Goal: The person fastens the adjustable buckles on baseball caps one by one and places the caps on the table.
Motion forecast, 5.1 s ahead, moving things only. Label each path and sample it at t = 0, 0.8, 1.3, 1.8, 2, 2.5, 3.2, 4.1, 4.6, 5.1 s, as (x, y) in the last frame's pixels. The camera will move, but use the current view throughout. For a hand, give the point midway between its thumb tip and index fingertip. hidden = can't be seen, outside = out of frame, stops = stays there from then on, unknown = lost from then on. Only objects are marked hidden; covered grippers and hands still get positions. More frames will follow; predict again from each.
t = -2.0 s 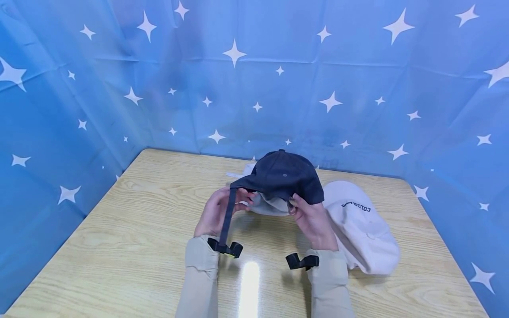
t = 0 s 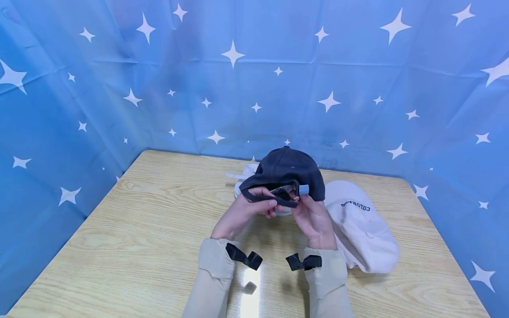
left hand: (282, 203) (280, 195) (280, 195) (283, 193) (289, 195) stops
right hand: (308, 190) (304, 190) (305, 190) (301, 189) stops

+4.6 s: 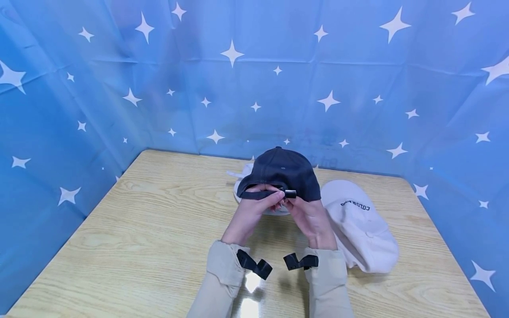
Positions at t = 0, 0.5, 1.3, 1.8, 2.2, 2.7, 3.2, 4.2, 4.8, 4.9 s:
navy baseball cap: (282, 170) (283, 170) (284, 170) (283, 170) (284, 170) (284, 170) (283, 171) (281, 192) stops
left hand: (288, 195) (287, 193) (285, 196) (287, 195) (286, 196) (286, 198) (285, 198) (286, 226) (285, 230) (285, 230)
right hand: (298, 187) (300, 188) (301, 187) (299, 188) (301, 188) (301, 187) (299, 189) (295, 217) (295, 225) (296, 225)

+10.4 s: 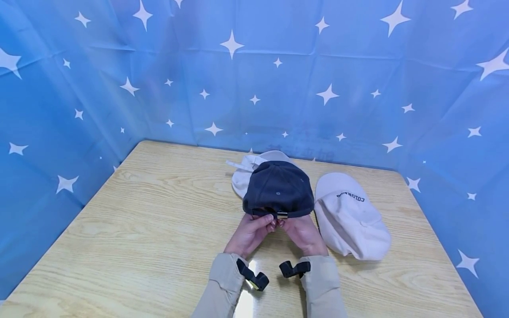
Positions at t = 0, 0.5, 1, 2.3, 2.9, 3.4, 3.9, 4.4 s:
left hand: (279, 218) (277, 216) (273, 214) (276, 215) (273, 213) stops

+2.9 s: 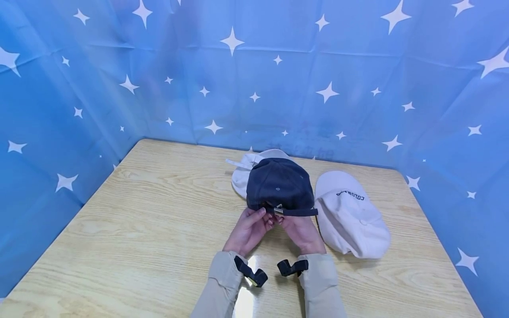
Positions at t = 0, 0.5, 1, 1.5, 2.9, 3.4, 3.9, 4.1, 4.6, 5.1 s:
navy baseball cap: (280, 184) (280, 183) (278, 183) (276, 183) (276, 182) (276, 182) (272, 181) (272, 183) (277, 195) (277, 193)
left hand: (273, 211) (272, 212) (274, 211) (271, 209) (274, 210) (270, 205) (251, 194) (249, 193) (255, 191) (252, 189)
right hand: (286, 211) (287, 210) (283, 207) (279, 211) (282, 207) (285, 199) (307, 189) (308, 191) (308, 200) (307, 202)

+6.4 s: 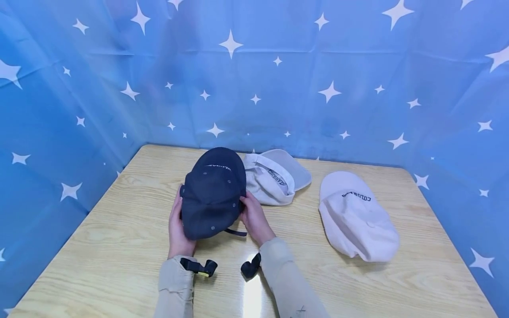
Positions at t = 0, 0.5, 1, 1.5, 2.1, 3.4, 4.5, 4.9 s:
navy baseball cap: (213, 193) (197, 195) (194, 195) (191, 197) (193, 199) stops
left hand: (188, 190) (174, 191) (171, 191) (165, 194) (160, 196) (246, 189) (256, 189) (256, 188)
right hand: (243, 192) (228, 191) (225, 196) (223, 197) (229, 197) (290, 203) (304, 189) (303, 186)

